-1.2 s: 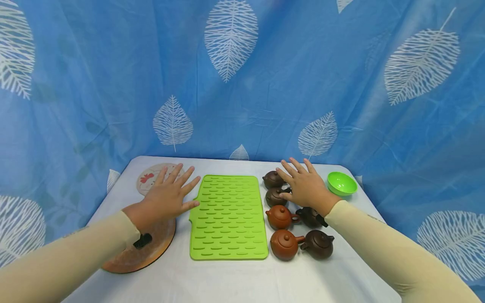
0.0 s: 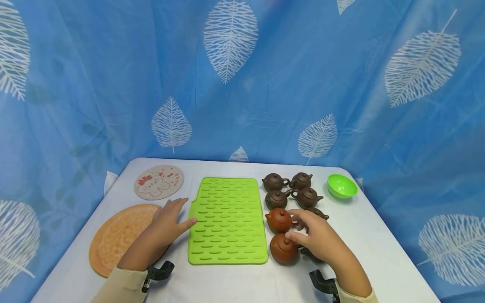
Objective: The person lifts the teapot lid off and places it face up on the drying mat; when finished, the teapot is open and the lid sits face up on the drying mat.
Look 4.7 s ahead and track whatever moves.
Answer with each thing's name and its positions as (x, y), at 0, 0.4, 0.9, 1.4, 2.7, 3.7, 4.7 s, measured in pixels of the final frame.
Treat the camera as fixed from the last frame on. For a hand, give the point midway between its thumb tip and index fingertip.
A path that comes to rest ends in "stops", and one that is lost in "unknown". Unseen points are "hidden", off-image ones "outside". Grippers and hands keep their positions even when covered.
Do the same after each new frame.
reddish-orange clay teapot lid: (286, 244) (286, 244) (284, 244) (284, 243) (267, 225) (221, 230) (205, 241)
left hand: (192, 209) (193, 217) (195, 221) (198, 227) (198, 228) unknown
right hand: (288, 224) (284, 239) (285, 244) (287, 243) (267, 225) (221, 229) (207, 241)

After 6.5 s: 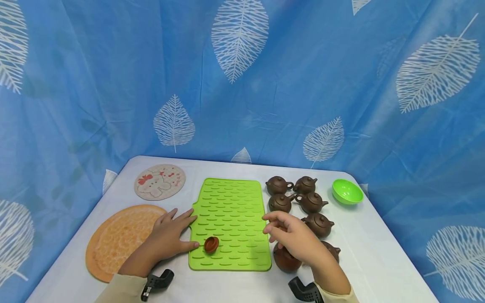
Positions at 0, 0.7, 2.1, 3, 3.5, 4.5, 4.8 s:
dark brown clay teapot lid: (327, 252) (327, 252) (326, 252) (330, 247) (330, 239) (292, 227) (277, 224)
right hand: (265, 225) (318, 231) (331, 253) (337, 246) (331, 238) (290, 228) (275, 225)

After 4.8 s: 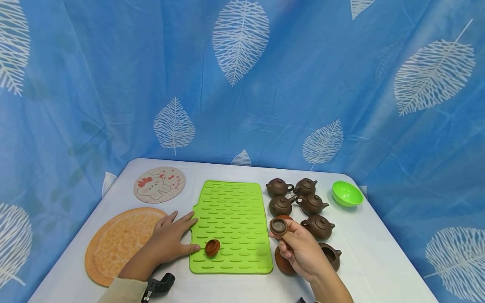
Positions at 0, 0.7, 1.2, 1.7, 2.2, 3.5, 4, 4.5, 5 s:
dark brown clay teapot lid: (278, 226) (247, 234) (240, 244) (239, 247) (240, 251) stops
right hand: (277, 227) (247, 234) (242, 244) (242, 250) (246, 254) (288, 216) (293, 217) (287, 221) (288, 222)

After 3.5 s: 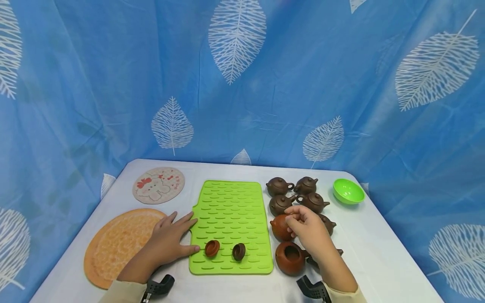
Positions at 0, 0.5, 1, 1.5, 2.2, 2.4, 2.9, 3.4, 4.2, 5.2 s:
reddish-orange clay teapot lid: (283, 221) (283, 221) (285, 221) (286, 221) (292, 211) (295, 210) (299, 209) (290, 208) (243, 207) (215, 219)
right hand: (288, 216) (293, 216) (288, 220) (289, 221) (299, 212) (300, 211) (299, 209) (290, 208) (244, 207) (218, 220)

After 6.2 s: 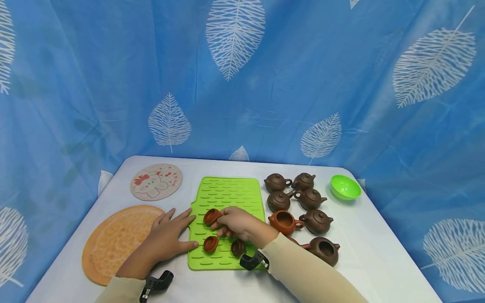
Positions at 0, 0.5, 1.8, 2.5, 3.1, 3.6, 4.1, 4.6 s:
dark brown clay teapot lid: hidden hidden hidden (319, 217) (320, 216) (322, 213) (328, 207) (334, 204)
right hand: (216, 221) (224, 215) (313, 204) (324, 217) (323, 216) (328, 212) (332, 209) (333, 205)

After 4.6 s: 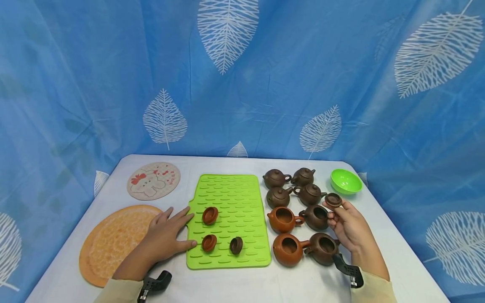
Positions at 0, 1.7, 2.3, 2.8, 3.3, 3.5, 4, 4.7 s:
dark brown clay teapot lid: (333, 200) (251, 197) (237, 211) (235, 214) stops
right hand: (333, 201) (249, 197) (239, 211) (239, 215) (240, 219) (241, 219) (249, 208) (280, 184)

